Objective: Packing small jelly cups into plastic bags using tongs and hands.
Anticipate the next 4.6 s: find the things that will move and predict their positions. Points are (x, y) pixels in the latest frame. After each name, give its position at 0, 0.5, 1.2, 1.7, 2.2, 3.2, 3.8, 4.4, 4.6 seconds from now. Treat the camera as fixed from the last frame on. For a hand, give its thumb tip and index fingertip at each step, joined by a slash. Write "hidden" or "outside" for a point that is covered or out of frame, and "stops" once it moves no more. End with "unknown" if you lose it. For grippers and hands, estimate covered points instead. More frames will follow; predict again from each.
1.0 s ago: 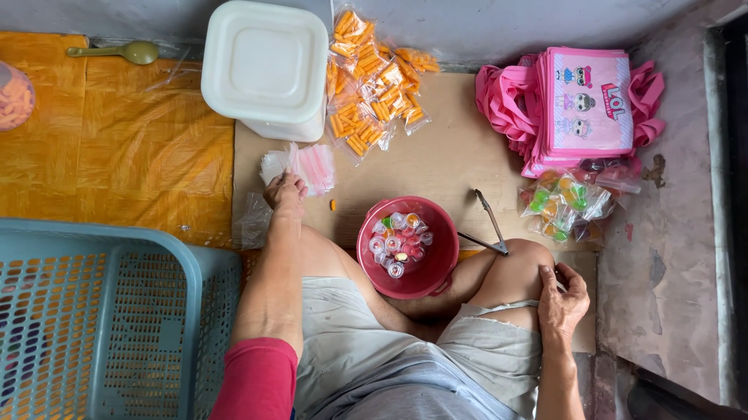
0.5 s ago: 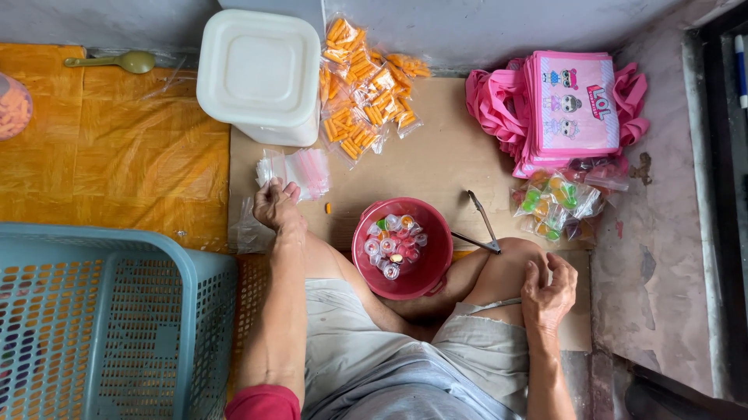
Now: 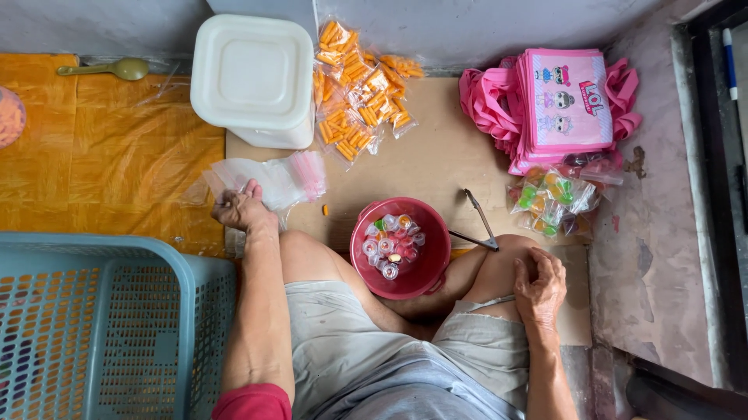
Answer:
small clear zip bag: (231, 181) (272, 173) (262, 183) (249, 182) (373, 222) (378, 243) (368, 242) stops
metal tongs: (477, 225) (477, 225) (477, 225) (477, 225) (477, 225) (477, 225) (477, 225) (466, 246) (442, 277)
left hand: (229, 190)/(228, 191) (281, 179)/(276, 182) (257, 182)/(259, 184) (235, 183)/(242, 194) (373, 233)/(372, 238) (398, 253)/(393, 248) (389, 252)/(384, 251) (378, 239)/(375, 247) (385, 240)/(380, 246)
right hand: (515, 259)/(528, 250) (516, 260)/(528, 250) (516, 257)/(527, 249) (517, 257)/(528, 250) (451, 247)/(426, 251) (403, 270)/(403, 278) (431, 252)/(446, 236) (479, 272)/(484, 255) (457, 302)/(459, 284)

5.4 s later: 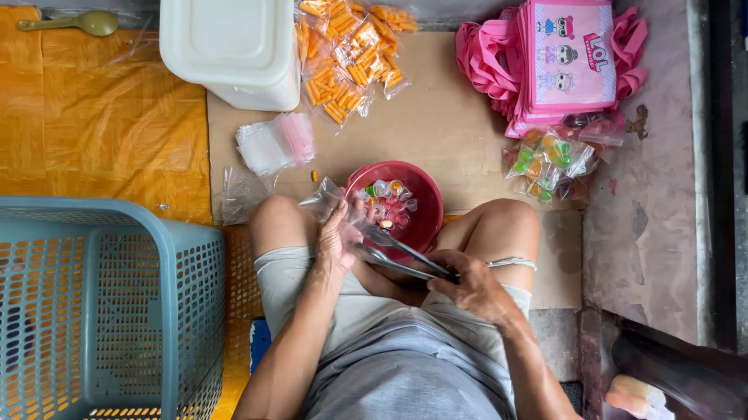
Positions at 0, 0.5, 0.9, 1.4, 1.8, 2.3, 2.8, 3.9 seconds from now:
small clear zip bag: (335, 207) (329, 198) (328, 197) (331, 197) (334, 197) (340, 200) (349, 198) (353, 196)
metal tongs: (407, 258) (463, 174) (464, 188) stops
purple jelly cup: hidden hidden hidden hidden hidden hidden (399, 205) (377, 206)
left hand: (345, 202)/(346, 190) (323, 191)/(333, 187) (327, 188)/(338, 187) (326, 182)/(341, 178) (331, 184)/(339, 181) (351, 194)/(345, 186) (368, 194)/(357, 188) (367, 197)/(360, 194)
right hand: (432, 284)/(426, 257) (471, 197)/(487, 181) (420, 206)/(422, 189) (392, 231)/(395, 223) (392, 236)/(394, 225) (397, 236)/(404, 230) (400, 215)/(399, 201) (384, 209)/(383, 199)

